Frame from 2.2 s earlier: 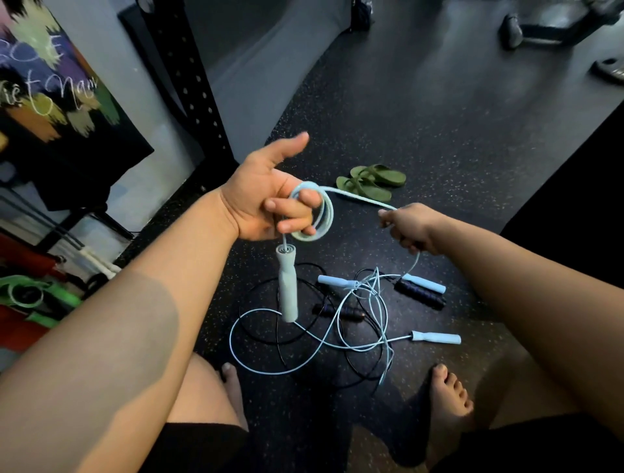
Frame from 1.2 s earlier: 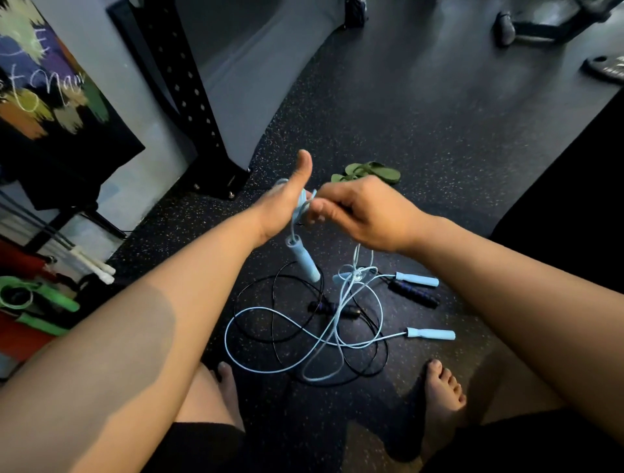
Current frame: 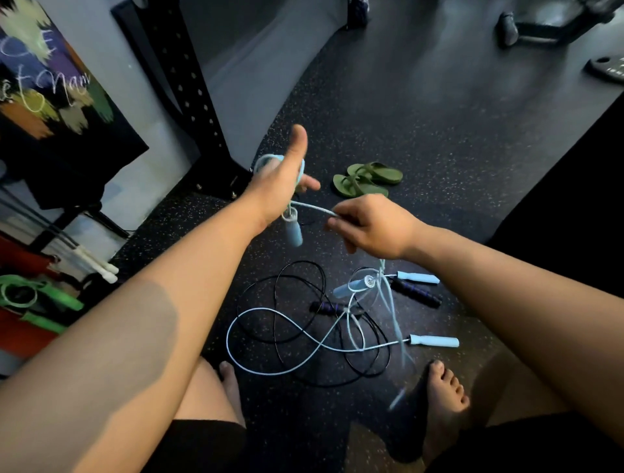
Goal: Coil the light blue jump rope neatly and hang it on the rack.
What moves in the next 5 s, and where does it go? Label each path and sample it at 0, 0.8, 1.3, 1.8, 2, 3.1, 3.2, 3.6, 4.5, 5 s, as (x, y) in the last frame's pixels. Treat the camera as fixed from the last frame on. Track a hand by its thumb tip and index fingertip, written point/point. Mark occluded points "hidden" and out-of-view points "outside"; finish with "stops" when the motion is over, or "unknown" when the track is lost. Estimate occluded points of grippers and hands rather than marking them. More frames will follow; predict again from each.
light blue jump rope: (291, 190) (297, 151) (284, 188) (317, 224) (322, 214) (311, 228) (315, 229) (313, 171) (294, 174) (296, 218)
left hand: (299, 125)/(321, 189) (197, 88)/(296, 132) (277, 114)/(304, 162) (321, 147)/(324, 235) (299, 118)/(321, 212) (333, 159)/(324, 244) (333, 157)/(327, 245) (235, 86)/(310, 162) (224, 106)/(301, 133) (329, 149)/(325, 208)
right hand: (330, 219)/(341, 231) (327, 236)/(343, 247) (326, 223)/(335, 232) (340, 213)/(348, 213) (341, 219)/(357, 219) (328, 225)/(337, 219) (329, 224)/(342, 218) (347, 203)/(374, 227) (340, 252)/(334, 260) (320, 238)/(325, 244)

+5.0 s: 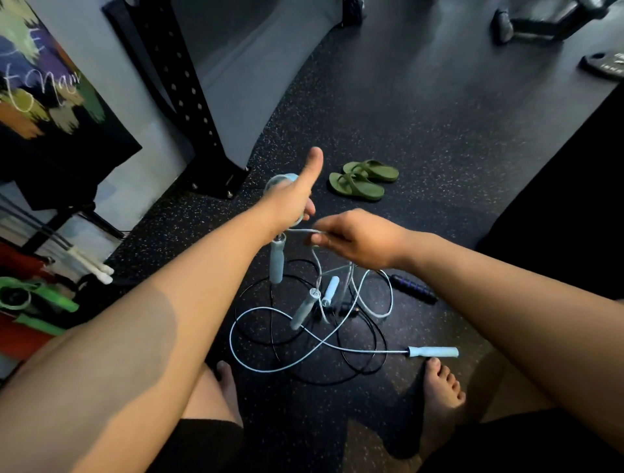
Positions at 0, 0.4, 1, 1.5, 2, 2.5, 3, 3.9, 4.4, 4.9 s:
light blue jump rope: (290, 216) (315, 223) (314, 190) (318, 196) (313, 186) (304, 177) (316, 191) (308, 174) (300, 194) (320, 233)
left hand: (321, 147)/(319, 207) (325, 155)/(324, 231) (305, 141)/(314, 185) (312, 136)/(317, 191) (291, 117)/(309, 179) (252, 99)/(294, 166) (273, 107)/(315, 186) (238, 94)/(328, 156) (312, 131)/(318, 198) (315, 143)/(327, 238)
right hand: (314, 236)/(319, 242) (326, 206)/(341, 217) (343, 218)/(342, 218) (322, 234)/(317, 214) (333, 212)/(342, 238) (359, 259)/(366, 258) (327, 229)/(325, 212) (326, 236)/(332, 248) (317, 216)/(325, 223) (326, 202)/(352, 209)

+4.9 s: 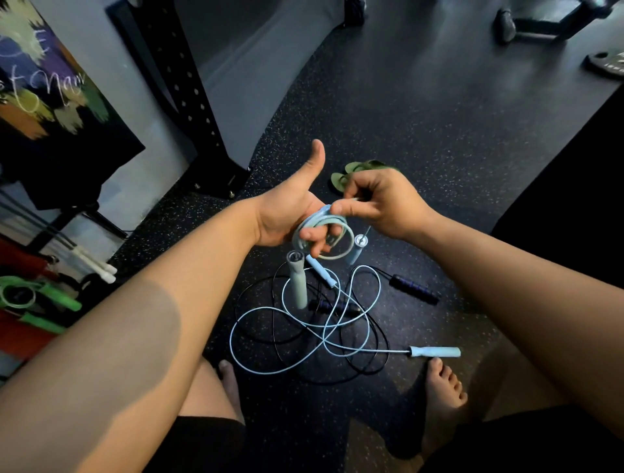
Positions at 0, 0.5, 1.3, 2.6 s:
light blue jump rope: (322, 232) (302, 166) (310, 217) (281, 208)
left hand: (317, 143)/(329, 237) (228, 94)/(313, 146) (319, 147)/(331, 230) (269, 183)/(285, 187)
right hand: (328, 201)/(354, 209) (334, 219)/(336, 238) (321, 223)/(329, 202) (286, 190)/(294, 192)

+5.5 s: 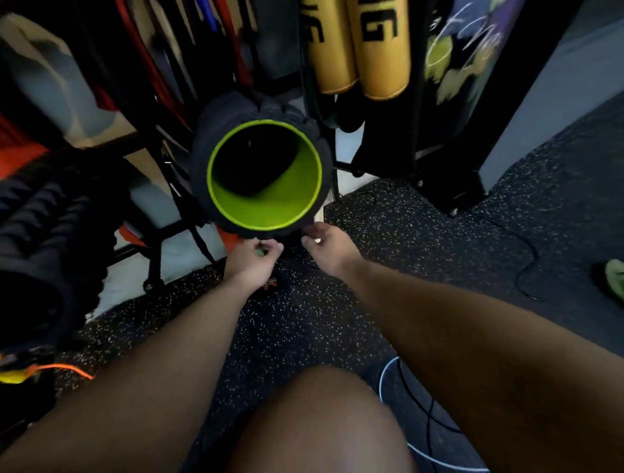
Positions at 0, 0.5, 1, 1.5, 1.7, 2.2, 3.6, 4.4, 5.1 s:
light blue jump rope: (400, 414) (400, 414) (400, 414) (400, 414) (400, 414) (477, 437) outside outside outside
left hand: (325, 328)/(315, 318) (416, 282)/(396, 279) (615, 400)/(576, 378) (586, 457)/(564, 441) (578, 457)/(560, 443) (569, 439)/(551, 424) outside outside outside
right hand: (302, 236)/(302, 234) (415, 297)/(412, 291) outside/(621, 422) outside outside (599, 470)/(588, 465) outside outside outside

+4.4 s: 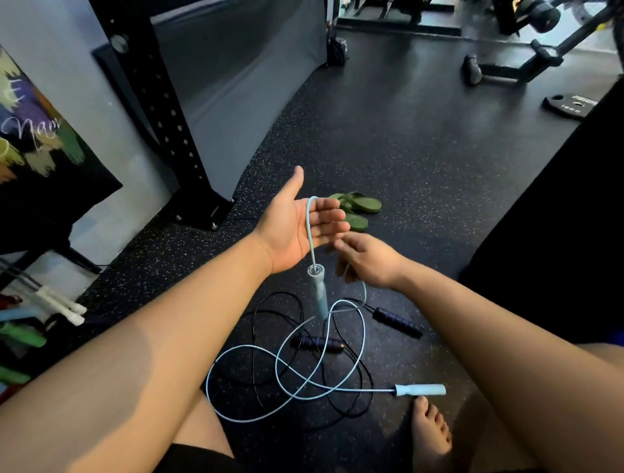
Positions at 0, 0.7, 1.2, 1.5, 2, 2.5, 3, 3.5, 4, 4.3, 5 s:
light blue jump rope: (322, 254) (308, 255) (326, 244) (313, 228) (305, 244) (326, 247) (297, 221) (322, 256) (317, 225) (301, 216) (320, 258)
left hand: (304, 171)/(339, 208) (305, 189)/(332, 253) (287, 168)/(341, 239) (242, 157)/(329, 192) (285, 180)/(335, 226) (289, 171)/(340, 246) (237, 159)/(309, 188) (323, 193)/(366, 259) (261, 158)/(335, 218) (242, 155)/(314, 190) (320, 189)/(342, 275)
right hand: (334, 242)/(334, 255) (306, 261)/(317, 268) (343, 217)/(358, 238) (325, 242)/(321, 274) (313, 246)/(320, 267) (340, 222)/(357, 237) (321, 257)/(329, 278) (327, 240)/(348, 241) (336, 227)/(340, 254) (320, 257)/(327, 274) (335, 229)/(357, 237)

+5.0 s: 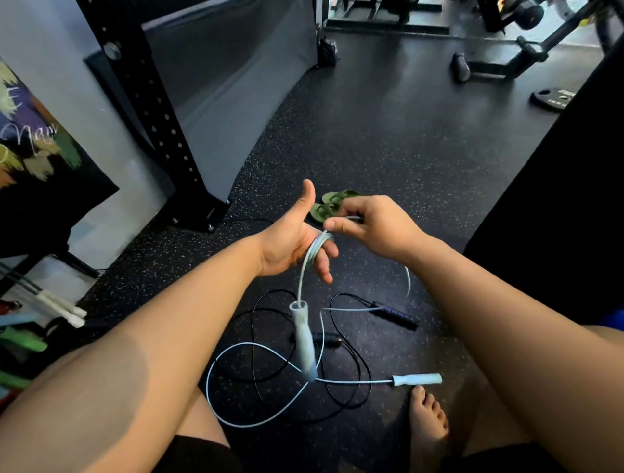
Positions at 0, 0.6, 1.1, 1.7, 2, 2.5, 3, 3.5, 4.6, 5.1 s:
light blue jump rope: (314, 252) (305, 214) (298, 230) (324, 248) (310, 242) (321, 246) (292, 204) (296, 224) (283, 206) (311, 249)
left hand: (310, 183)/(334, 265) (244, 154)/(327, 194) (275, 175)/(327, 224) (306, 178)/(318, 246) (306, 177)/(312, 238) (313, 185)/(320, 247) (223, 150)/(304, 178) (269, 173)/(323, 212) (227, 153)/(297, 179) (305, 188)/(331, 262)
right hand: (326, 222)/(347, 229) (321, 244)/(323, 268) (310, 237)/(315, 260) (342, 199)/(359, 223) (333, 209)/(337, 231) (384, 176)/(387, 200) (332, 240)/(347, 252) (305, 254)/(311, 256) (317, 269)/(320, 279) (322, 220)/(332, 223)

